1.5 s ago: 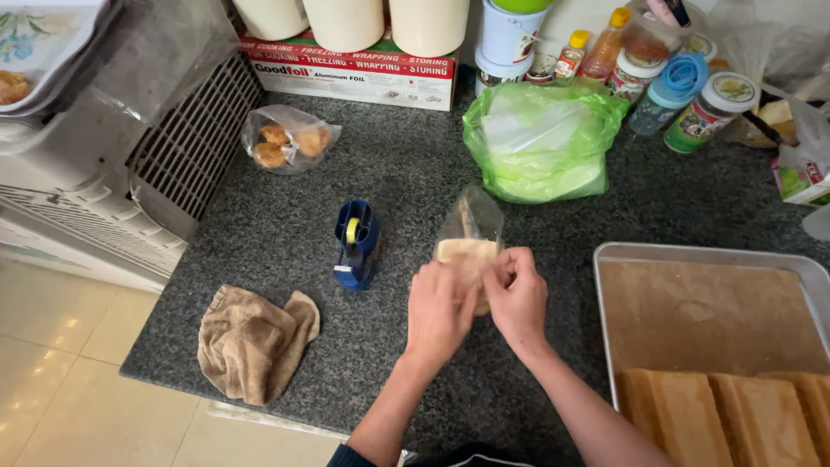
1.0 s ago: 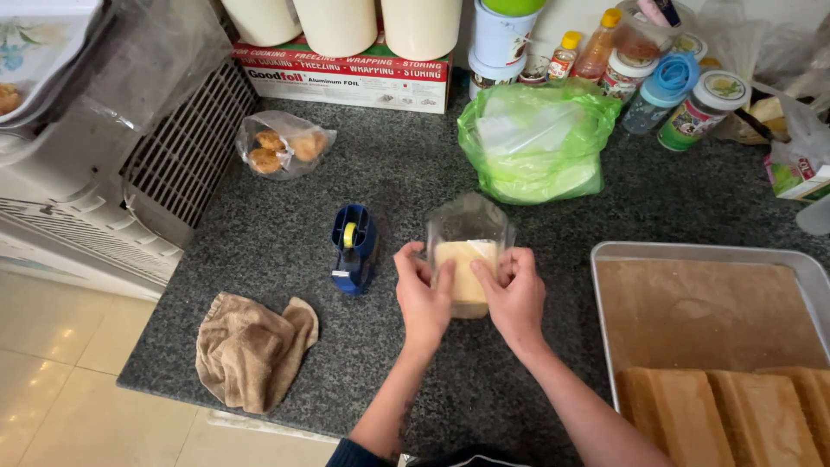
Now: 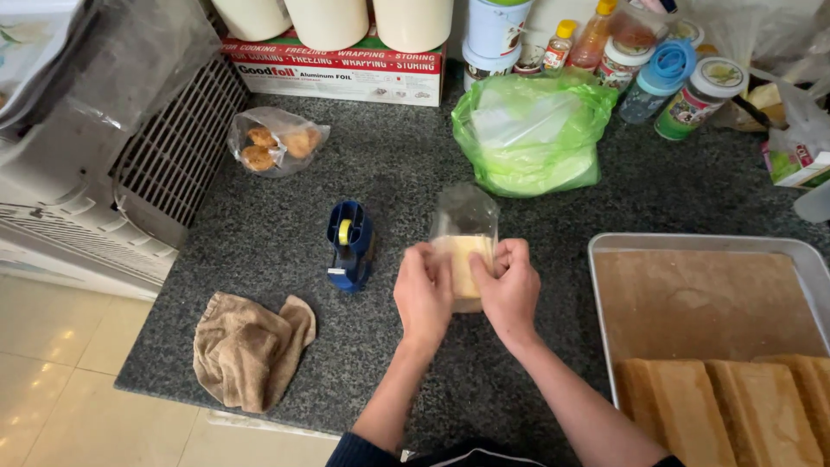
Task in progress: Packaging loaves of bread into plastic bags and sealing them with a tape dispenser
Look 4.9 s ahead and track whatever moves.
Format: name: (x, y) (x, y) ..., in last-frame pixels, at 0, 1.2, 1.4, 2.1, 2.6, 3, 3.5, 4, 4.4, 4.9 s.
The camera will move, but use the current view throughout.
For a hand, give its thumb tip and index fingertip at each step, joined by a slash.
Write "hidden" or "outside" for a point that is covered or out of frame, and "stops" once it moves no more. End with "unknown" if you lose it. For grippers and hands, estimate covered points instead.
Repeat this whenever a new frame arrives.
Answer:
bread loaf in clear plastic bag: (463, 267) (461, 263) (456, 273) (455, 272) (458, 267) (467, 268) (460, 265) (436, 259) (431, 261) (428, 265)
left hand: (448, 260)/(434, 254) (463, 286)/(461, 283) (472, 229)/(469, 182) (465, 243)/(472, 228) (471, 245)/(477, 198) (481, 285)/(482, 249) (450, 294)/(471, 263) (415, 281)/(434, 261) (348, 269)/(329, 256) (339, 259)/(337, 262)
right hand: (472, 259)/(499, 256) (469, 291)/(467, 267) (463, 291)/(463, 268) (456, 290)/(461, 263) (451, 299)/(461, 262) (462, 296)/(469, 266) (460, 292)/(480, 262) (430, 300)/(423, 248) (428, 299)/(422, 252) (428, 300)/(421, 254)

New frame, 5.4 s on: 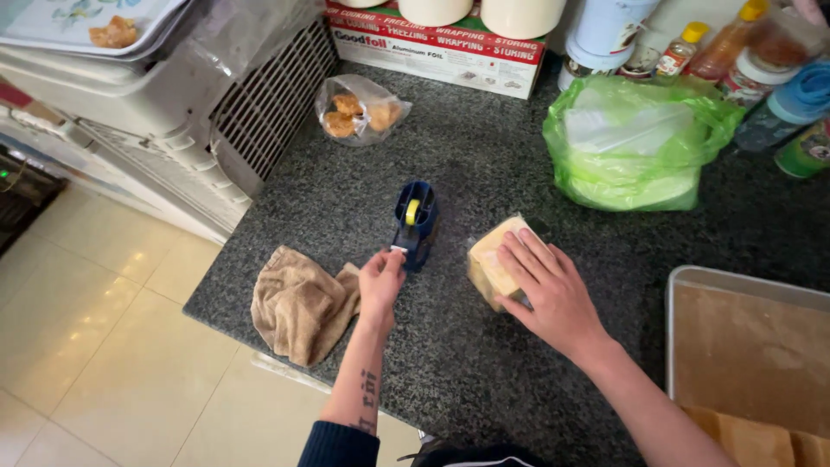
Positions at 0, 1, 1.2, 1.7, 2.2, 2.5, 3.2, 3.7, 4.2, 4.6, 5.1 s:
bread loaf in clear plastic bag: (501, 262) (500, 263) (499, 261) (502, 258) (502, 259) (501, 258) (503, 257) (505, 259) (536, 276) (741, 319) (736, 334)
left hand: (398, 253)/(403, 262) (386, 270)/(374, 272) (443, 269)/(441, 274) (498, 260)/(494, 278) (497, 265)/(488, 283) (493, 264)/(485, 284) (487, 276)/(488, 282) (489, 278)/(471, 265) (508, 296)/(505, 263) (574, 331)/(579, 309) (522, 339)/(521, 324)
right hand: (495, 300)/(498, 252) (491, 298)/(495, 251) (493, 298)/(496, 252) (494, 298)/(498, 252) (495, 297)/(498, 250) (496, 296)/(492, 257) (497, 299)/(488, 261) (498, 305)/(514, 253) (533, 285)/(583, 245) (780, 294)/(724, 303) (769, 298)/(748, 305)

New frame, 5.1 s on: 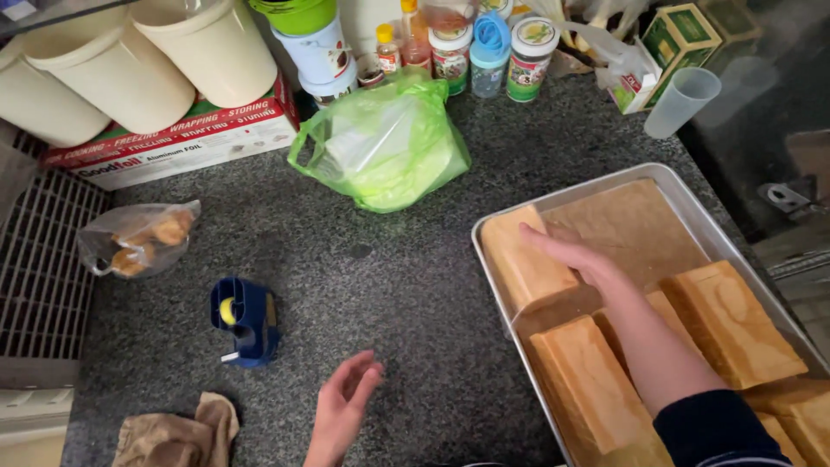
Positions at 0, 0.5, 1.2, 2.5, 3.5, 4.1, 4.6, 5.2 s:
golden bread loaf: (591, 385) (591, 385) (601, 390) (370, 362) (370, 338) stops
clear plastic bag: hidden hidden hidden hidden hidden (375, 127) (367, 107) (355, 136)
stack of clear plastic bags: (370, 135) (370, 135) (370, 135) (370, 135) (370, 135) (380, 124) (373, 112) (371, 132)
left hand: (373, 371)/(373, 354) (411, 361)/(412, 343) (584, 361)/(573, 330) (339, 401)/(320, 378) (329, 200)/(324, 218) (356, 129)/(352, 140) (328, 105)/(337, 108) (306, 126)/(310, 128)
right hand: (520, 225)/(524, 231) (588, 239)/(593, 230) (648, 442)/(646, 437) (405, 332)/(409, 319) (423, 302)/(415, 309) (442, 240)/(433, 241) (381, 129)/(400, 139) (407, 111)/(408, 135)

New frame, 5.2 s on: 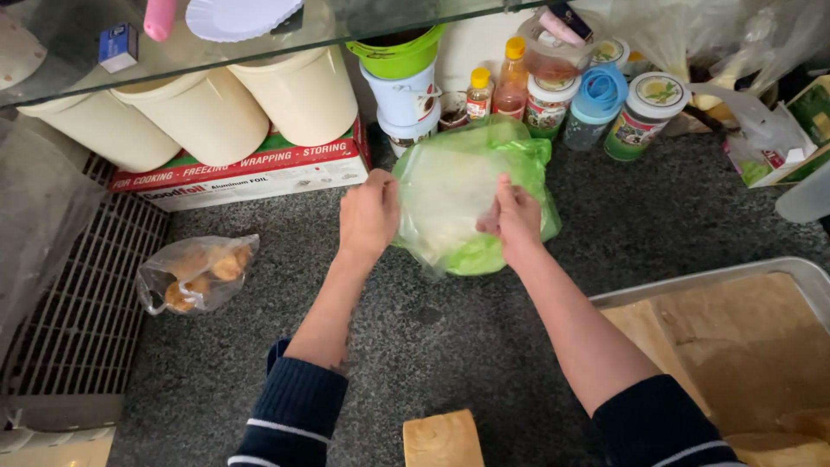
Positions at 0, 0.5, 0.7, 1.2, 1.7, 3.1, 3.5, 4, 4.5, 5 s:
clear plastic bag: (441, 201) (357, 186) (319, 242) (305, 367) outside outside outside outside outside (466, 464)
left hand: (390, 188)/(393, 188) (295, 183)/(289, 140) (245, 206)/(217, 171) (199, 398)/(172, 353) outside outside outside outside (400, 456)/(405, 453) (418, 427)/(422, 415)
right hand: (502, 177)/(498, 202) (513, 200)/(514, 201) (496, 198)/(513, 196) (379, 303)/(357, 308) outside outside outside outside (487, 452)/(491, 438) (476, 400)/(474, 419)

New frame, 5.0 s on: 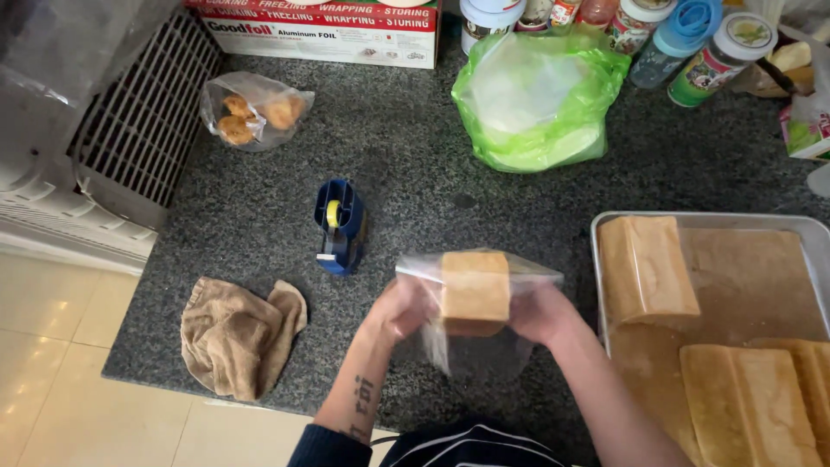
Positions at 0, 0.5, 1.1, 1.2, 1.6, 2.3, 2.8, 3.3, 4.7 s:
golden bread loaf: (473, 292) (473, 292) (475, 298) (473, 296) (473, 296) (474, 298) (465, 313) (354, 431) (422, 293)
clear plastic bag: (476, 309) (476, 306) (486, 305) (479, 296) (474, 295) (475, 295) (466, 308) (355, 430) (423, 249)
left hand: (437, 278)/(438, 275) (428, 286)/(429, 272) (420, 294)/(444, 272) (424, 300)/(446, 283) (423, 305)/(440, 285) (424, 296)/(441, 272) (414, 327)/(427, 305) (336, 437)/(336, 425) (365, 244)/(361, 239)
right hand: (503, 251)/(498, 266) (515, 263)/(492, 256) (512, 286)/(499, 285) (505, 288)/(484, 290) (511, 287)/(488, 273) (517, 282)/(492, 266) (499, 304)/(481, 290) (381, 403)/(355, 385) (482, 210)/(483, 206)

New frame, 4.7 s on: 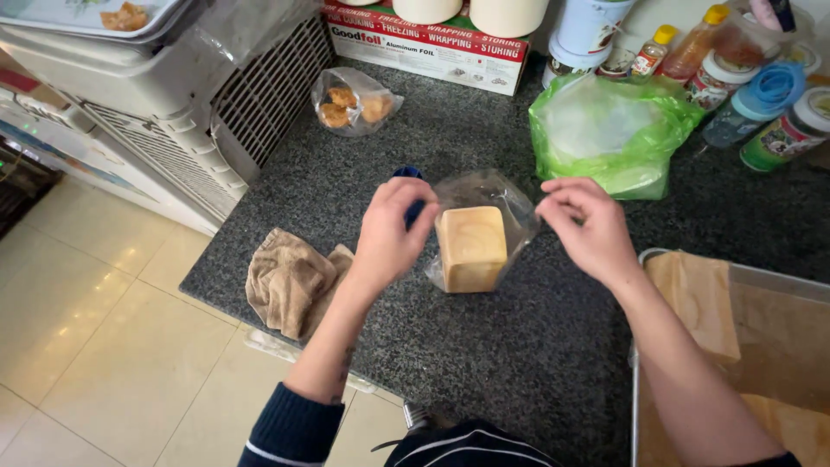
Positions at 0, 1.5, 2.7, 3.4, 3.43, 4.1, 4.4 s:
clear plastic bag: (482, 227) (474, 228) (493, 234) (499, 226) stops
left hand: (436, 209)/(434, 204) (445, 211)/(435, 191) (458, 206)/(462, 174) (470, 269)/(438, 241) (472, 267)/(439, 240) (279, 291)/(266, 280) (287, 287)/(287, 296)
right hand: (541, 206)/(541, 203) (504, 203)/(507, 170) (548, 212)/(550, 179) (506, 277)/(550, 239) (502, 273)/(547, 238) (550, 287)/(544, 282) (538, 276)/(531, 275)

